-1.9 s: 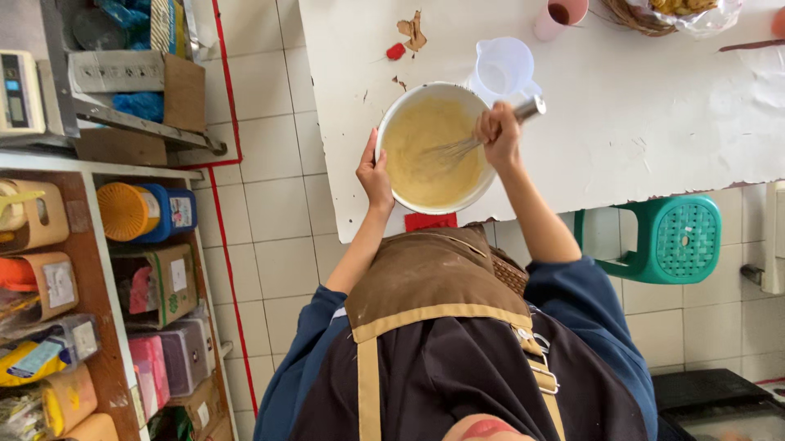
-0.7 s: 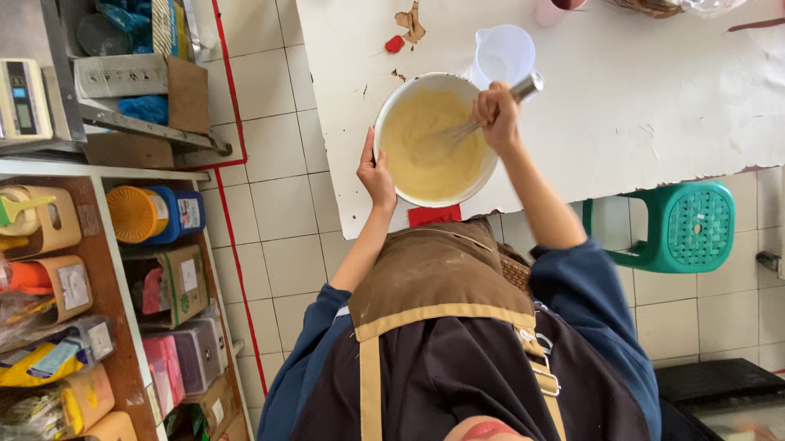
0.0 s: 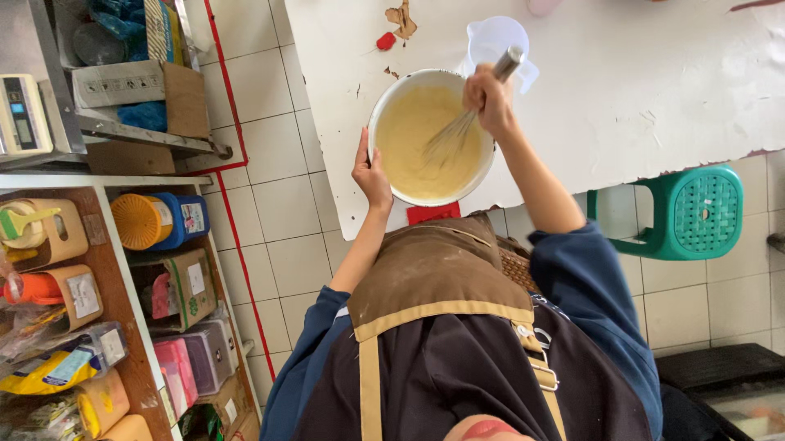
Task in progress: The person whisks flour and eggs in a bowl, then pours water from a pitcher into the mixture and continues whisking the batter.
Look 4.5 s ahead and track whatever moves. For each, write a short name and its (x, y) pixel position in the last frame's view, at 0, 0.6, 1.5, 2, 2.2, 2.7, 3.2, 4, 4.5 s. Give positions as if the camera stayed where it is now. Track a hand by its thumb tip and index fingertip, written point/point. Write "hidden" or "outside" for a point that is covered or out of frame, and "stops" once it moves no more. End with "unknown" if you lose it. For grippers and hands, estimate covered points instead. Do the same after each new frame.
metal balloon whisk: (472, 111) (466, 120) (466, 112) (483, 108) (470, 122) (486, 101) (466, 128) (471, 92) (469, 113)
right hand: (475, 80)/(487, 96) (472, 93)/(484, 104) (504, 71)/(495, 93) (499, 72)/(502, 92) (495, 84)/(497, 105) (499, 80)/(508, 93) (483, 104)/(492, 118) (482, 76)/(492, 90) (476, 77)/(487, 93)

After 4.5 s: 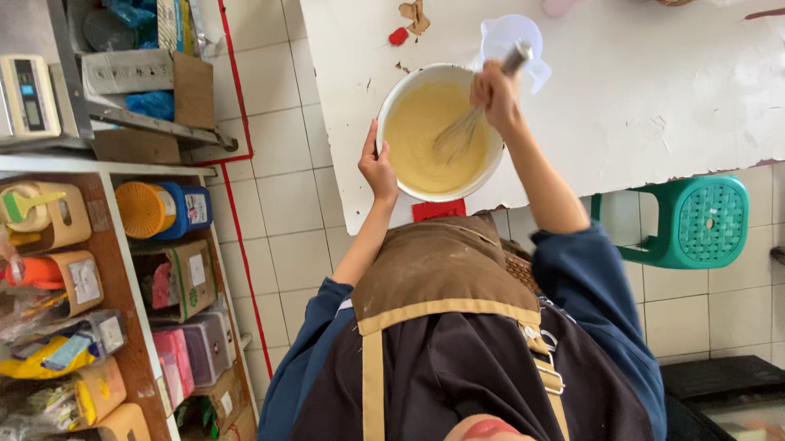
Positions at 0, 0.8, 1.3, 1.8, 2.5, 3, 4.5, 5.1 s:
metal balloon whisk: (477, 110) (504, 101) (419, 109) (420, 101) (422, 130) (435, 153) (473, 109) (468, 101)
right hand: (485, 74)/(495, 91) (532, 56)/(531, 79) (408, 92)/(417, 98) (404, 83)/(421, 87) (416, 140)/(420, 140) (426, 164)/(439, 156) (488, 84)/(495, 101) (479, 70)/(488, 86)

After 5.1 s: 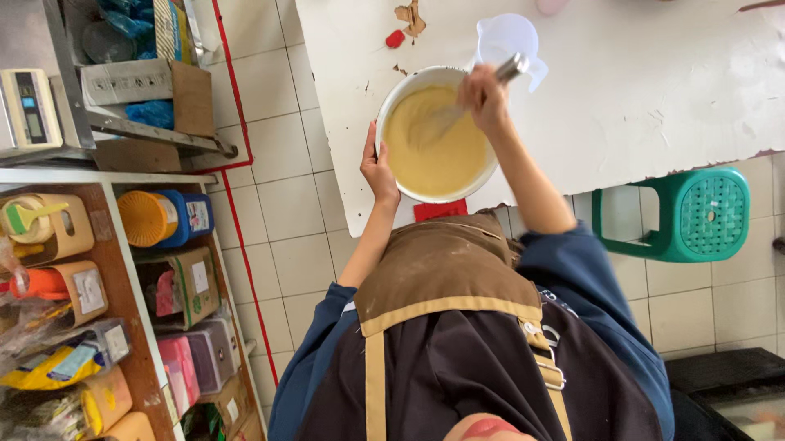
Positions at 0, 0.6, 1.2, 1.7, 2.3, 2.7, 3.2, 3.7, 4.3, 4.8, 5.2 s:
metal balloon whisk: (465, 105) (466, 111) (478, 97) (481, 132) (489, 147) (500, 137) (491, 147) (503, 130) (496, 143) (487, 140) (492, 144)
right hand: (474, 75)/(484, 90) (488, 79)/(486, 99) (481, 67)/(494, 79) (498, 118)/(491, 119) (527, 117)/(531, 136) (530, 114)/(535, 132) (525, 121)/(529, 140) (532, 113)/(536, 130) (522, 116)/(528, 135) (520, 120)/(522, 138) (518, 123)/(525, 138)

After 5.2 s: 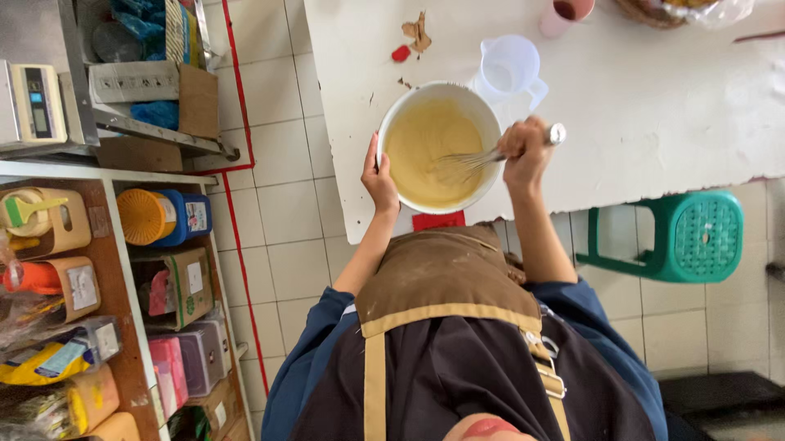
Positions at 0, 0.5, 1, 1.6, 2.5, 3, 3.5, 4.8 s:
metal balloon whisk: (494, 154) (488, 141) (500, 152) (491, 156) (474, 145) (465, 146) (457, 164) (473, 141)
right hand: (520, 134)/(526, 149) (528, 129)/(525, 152) (518, 132)/(526, 149) (502, 135)/(512, 155) (485, 125)/(490, 141) (461, 136)/(473, 147) (457, 153)/(473, 164) (493, 117)/(498, 133)

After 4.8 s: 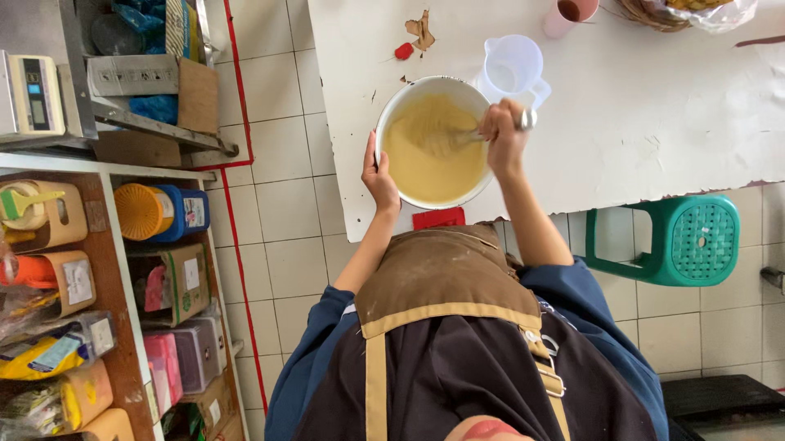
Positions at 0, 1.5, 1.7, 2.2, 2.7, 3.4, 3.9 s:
metal balloon whisk: (477, 134) (490, 117) (484, 129) (493, 119) (486, 131) (493, 135) (457, 163)
right hand: (498, 109)/(502, 126) (502, 102)/(509, 117) (501, 100)/(511, 119) (509, 106)/(514, 122) (513, 98)/(520, 116) (510, 125)/(515, 139) (461, 135)/(459, 147)

